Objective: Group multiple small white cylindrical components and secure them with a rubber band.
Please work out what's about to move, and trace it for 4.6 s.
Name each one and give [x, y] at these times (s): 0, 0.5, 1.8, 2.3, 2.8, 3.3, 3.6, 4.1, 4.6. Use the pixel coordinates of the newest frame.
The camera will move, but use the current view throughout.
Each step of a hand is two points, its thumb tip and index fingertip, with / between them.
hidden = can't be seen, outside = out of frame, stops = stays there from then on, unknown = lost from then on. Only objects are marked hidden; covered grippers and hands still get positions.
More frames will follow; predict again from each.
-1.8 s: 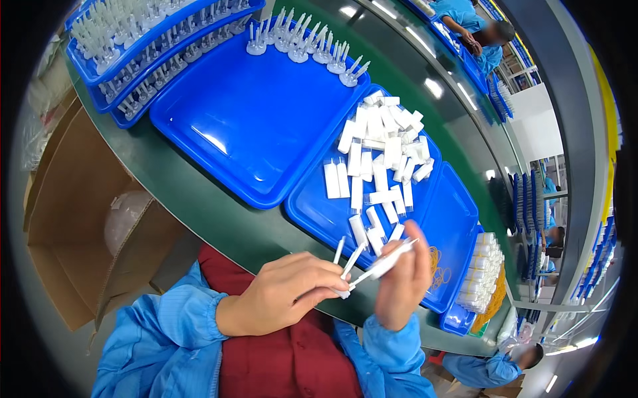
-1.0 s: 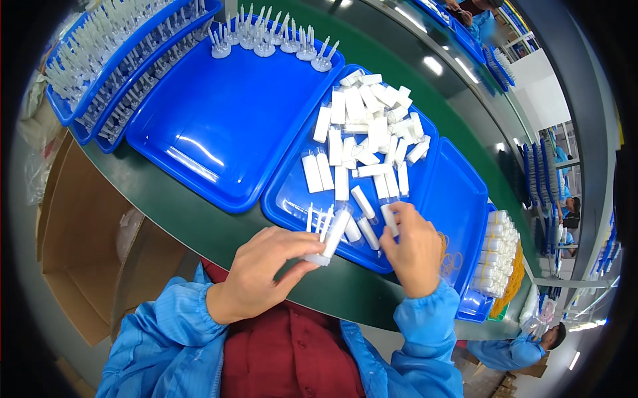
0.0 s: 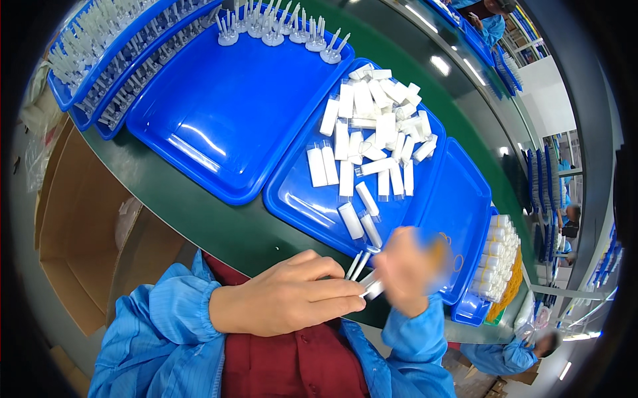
bundle of white tubes on a clear pronged base: [365, 279] [342, 239] [351, 253] [323, 217] [351, 249] [349, 234] [327, 206] [342, 212] [337, 266]
left hand: [334, 310]/[359, 305] [327, 272]/[331, 259] [334, 297]/[356, 282] [314, 257]/[323, 247] [335, 293]/[357, 277] [316, 267]/[328, 255] [305, 234]/[311, 224] [331, 249]/[305, 173] [356, 292]/[362, 269]
right hand: [368, 256]/[383, 268] [388, 236]/[398, 223] [365, 246]/[368, 213] [384, 223]/[372, 197] [398, 221]/[402, 193] [366, 236]/[378, 207] [358, 232]/[369, 211] [338, 242]/[369, 201] [331, 305]/[368, 249]

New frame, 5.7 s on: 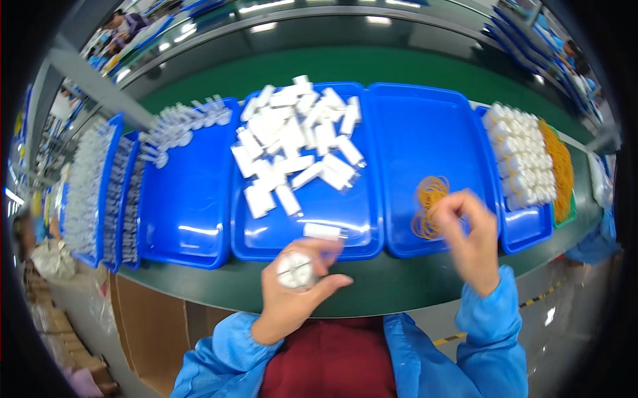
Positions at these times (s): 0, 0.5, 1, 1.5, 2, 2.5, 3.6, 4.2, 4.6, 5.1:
bundle of white tubes on a clear pronged base: [296, 271] [324, 277] [313, 290] [338, 246] [347, 277] [494, 218] [547, 208] [554, 221] [521, 205] [526, 207]
yellow rubber band: [433, 214] [319, 280] hidden hidden hidden [489, 216] hidden hidden hidden hidden
left hand: [347, 274]/[323, 265] [348, 289]/[345, 275] [347, 262]/[351, 284] [363, 256]/[325, 187] [316, 240]/[343, 213] [280, 247]/[294, 206] [265, 239]/[271, 228] [255, 234]/[261, 224] [260, 242]/[267, 228] [259, 244]/[265, 235]
right hand: [439, 213]/[437, 214] [324, 305]/[304, 258] [339, 350]/[325, 319] [338, 278]/[342, 194] [316, 278]/[316, 258] [492, 231]/[518, 204] [548, 205]/[560, 198] [547, 217]/[560, 211] [516, 203]/[534, 195] [527, 208]/[540, 198]

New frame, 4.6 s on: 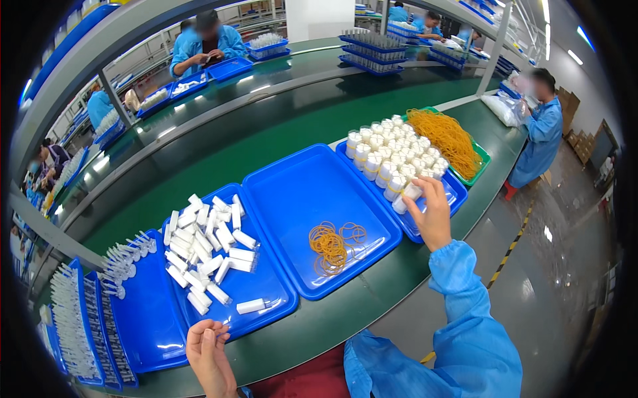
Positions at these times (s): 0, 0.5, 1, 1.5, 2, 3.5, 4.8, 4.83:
left hand: [207, 330]/[209, 319] [208, 332]/[210, 325] [215, 334]/[214, 325] [141, 275]/[138, 268] [161, 294]/[157, 290] [262, 356]/[253, 346] stops
right hand: [405, 198]/[416, 181] [412, 197]/[418, 181] [253, 264]/[249, 253] [259, 281]/[258, 276] [266, 288]/[258, 279] [253, 287]/[248, 271] [240, 302]/[239, 281] [242, 307]/[239, 284]

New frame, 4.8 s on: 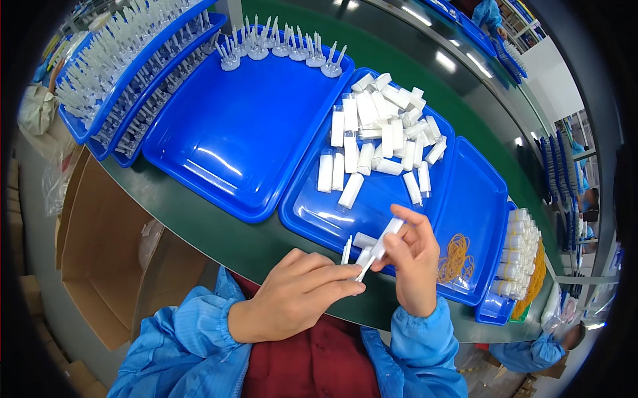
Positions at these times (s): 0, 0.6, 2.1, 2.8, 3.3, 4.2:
bundle of white tubes on a clear pronged base: [359, 264] [331, 229] [373, 270] [360, 263] [368, 283] [359, 281]
left hand: [337, 293]/[356, 287] [327, 265]/[330, 252] [354, 304]/[371, 285] [334, 297]/[355, 291] [342, 317]/[360, 312] [374, 300]/[376, 277]
right hand: [383, 238]/[390, 210] [384, 249]/[388, 226] [380, 255]/[386, 267] [413, 215]/[404, 228] [390, 243]/[397, 259] [344, 306]/[377, 250]

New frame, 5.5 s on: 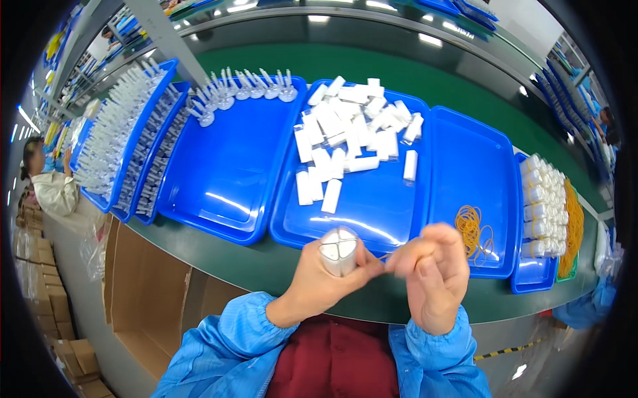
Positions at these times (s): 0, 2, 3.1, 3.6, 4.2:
bundle of white tubes on a clear pronged base: [339, 251] [337, 272] [559, 261] [553, 263] [553, 263]
bundle of white tubes on a clear pronged base: [204, 114] [204, 114] [204, 114] [204, 114] [229, 163]
yellow rubber band: [385, 260] [371, 303] hidden hidden hidden
left hand: [376, 270]/[362, 264] [349, 261]/[369, 245] [363, 272]/[372, 225] [220, 145]/[220, 132] [232, 173]/[233, 164]
right hand: [404, 267]/[415, 230] [363, 316]/[356, 248] [557, 263]/[567, 260] [569, 264]/[577, 257] [379, 172]/[372, 152]

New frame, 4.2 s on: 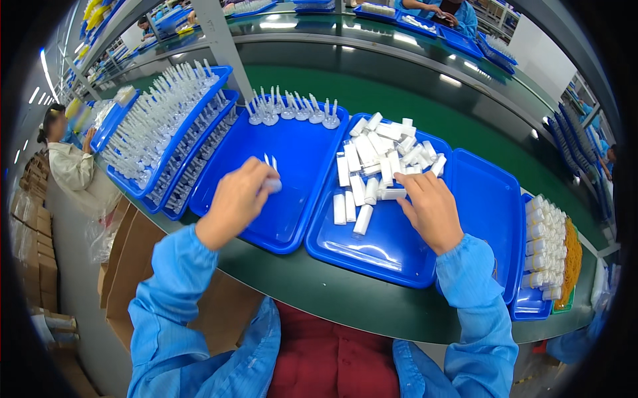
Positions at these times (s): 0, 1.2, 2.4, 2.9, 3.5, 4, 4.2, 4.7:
bundle of white tubes on a clear pronged base: [271, 177] [362, 280] [368, 283] [367, 283] [363, 256] [376, 281] [377, 282] [356, 260]
left hand: [269, 187]/[272, 178] [356, 306]/[363, 297] [358, 312]/[372, 298] [356, 309]/[354, 292] [354, 289]/[362, 279] [360, 317]/[379, 306] [365, 318]/[381, 305] [348, 293]/[356, 283]
right hand: [404, 202]/[400, 184] [387, 283]/[403, 247] [410, 237]/[405, 221] [376, 278]/[378, 251] [418, 224]/[420, 219] [414, 226]/[413, 252] [385, 258]/[394, 272] [406, 207]/[402, 200]

